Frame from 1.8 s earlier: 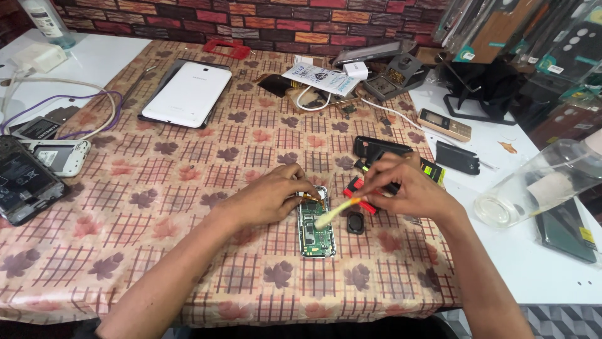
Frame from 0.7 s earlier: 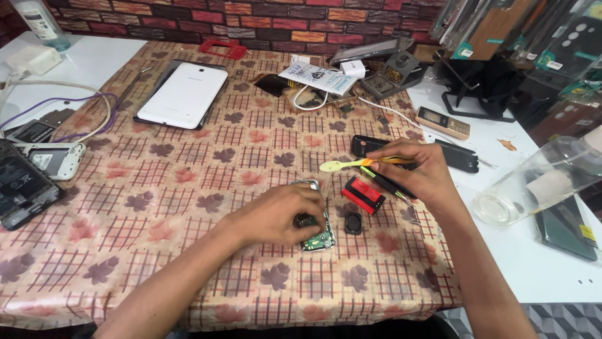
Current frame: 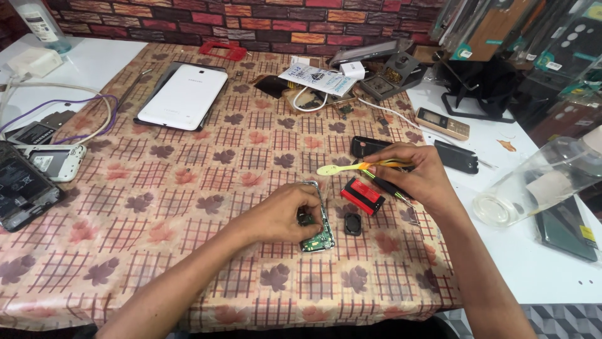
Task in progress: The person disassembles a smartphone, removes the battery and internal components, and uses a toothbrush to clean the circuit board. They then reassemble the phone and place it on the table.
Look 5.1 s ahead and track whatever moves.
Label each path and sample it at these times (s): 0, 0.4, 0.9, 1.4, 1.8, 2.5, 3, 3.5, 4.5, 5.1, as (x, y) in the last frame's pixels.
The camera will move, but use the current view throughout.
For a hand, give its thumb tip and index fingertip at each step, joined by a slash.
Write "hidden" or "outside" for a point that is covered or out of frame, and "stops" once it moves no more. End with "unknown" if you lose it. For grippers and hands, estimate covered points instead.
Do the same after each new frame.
yellow and orange toothbrush: (361, 167) (360, 169) (361, 170) (356, 200) (355, 213) (358, 195) (364, 205) (362, 163) (377, 188) (377, 188)
opened phone with green circuit board: (313, 219) (315, 220) (315, 220) (310, 216) (313, 217) (313, 219) (315, 220) (317, 233) stops
black phone housing frame: hidden hidden hidden (378, 159) (378, 159) (378, 159) (378, 159) (382, 161) (389, 164) (375, 160)
left hand: (315, 233)/(308, 228) (325, 237)/(314, 231) (316, 236)/(309, 232) (307, 215)/(306, 178) (306, 257)/(315, 178) (304, 262)/(317, 174) (308, 266)/(314, 156) (310, 207)/(329, 171) (306, 198)/(318, 192) (310, 188)/(321, 176)
right hand: (374, 173)/(367, 159) (372, 175)/(366, 161) (371, 174)/(366, 161) (370, 198)/(361, 191) (366, 211)/(357, 204) (372, 195)/(365, 188) (373, 205)/(362, 197) (376, 165)/(368, 154) (398, 179)/(403, 159) (376, 174)/(383, 141)

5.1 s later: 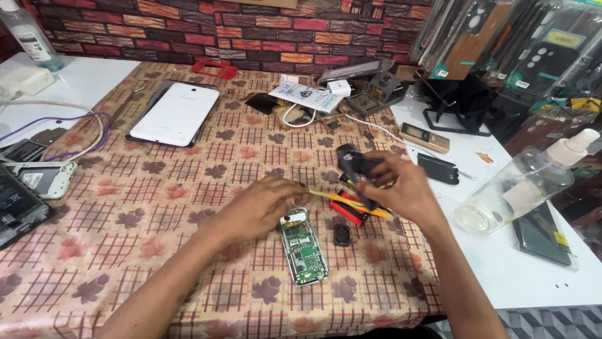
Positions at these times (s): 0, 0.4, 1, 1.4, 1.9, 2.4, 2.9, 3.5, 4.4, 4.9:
black phone housing frame: (358, 176) (316, 227) (306, 235) (304, 236) (305, 234) (307, 240) (315, 247) (321, 249) (318, 241) (318, 244)
small black speaker module: (341, 235) hidden hidden hidden hidden (336, 221) (340, 213) (328, 219) (322, 217) (322, 220)
left hand: (297, 203)/(307, 192) (291, 201)/(300, 191) (287, 222)/(288, 203) (288, 223)/(292, 201) (289, 241)/(299, 194) (290, 215)/(307, 200) (307, 238)/(321, 201) (310, 236)/(323, 207) (311, 228)/(319, 201) (310, 232)/(322, 191)
right hand: (359, 189)/(366, 157) (314, 239)/(315, 196) (325, 289)/(300, 193) (321, 285)/(302, 189) (311, 275)/(304, 180) (337, 239)/(325, 218) (335, 199)/(327, 199) (337, 205)/(325, 181) (339, 224)/(327, 173) (333, 225)/(327, 179)

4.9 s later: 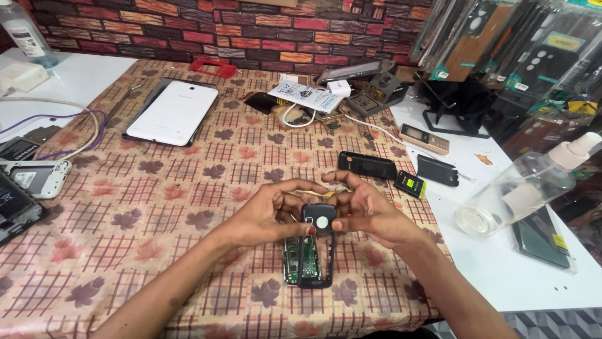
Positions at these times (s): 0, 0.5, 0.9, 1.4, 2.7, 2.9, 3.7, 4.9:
opened phone with green circuit board: (300, 252) (300, 252) (300, 252) (300, 252) (306, 249) (306, 249) (307, 251) (307, 217)
black phone housing frame: (317, 246) (306, 245) (307, 251) (298, 245) (306, 246) (306, 246) (306, 249) (309, 215)
small black speaker module: (322, 222) (314, 217) (307, 223) (305, 219) (308, 219) (307, 219) (306, 223) hidden
left hand: (309, 234)/(322, 193) (303, 224)/(312, 194) (289, 222)/(299, 201) (294, 244)/(304, 199) (289, 289)/(313, 192) (288, 292)/(314, 194) (287, 293)/(313, 201) (310, 206)/(309, 194)
right hand: (333, 227)/(327, 181) (326, 223)/(321, 190) (318, 227)/(310, 206) (319, 220)/(314, 209) (318, 229)/(311, 210) (319, 227)/(313, 208) (317, 236)/(317, 221) (330, 209)/(320, 189)

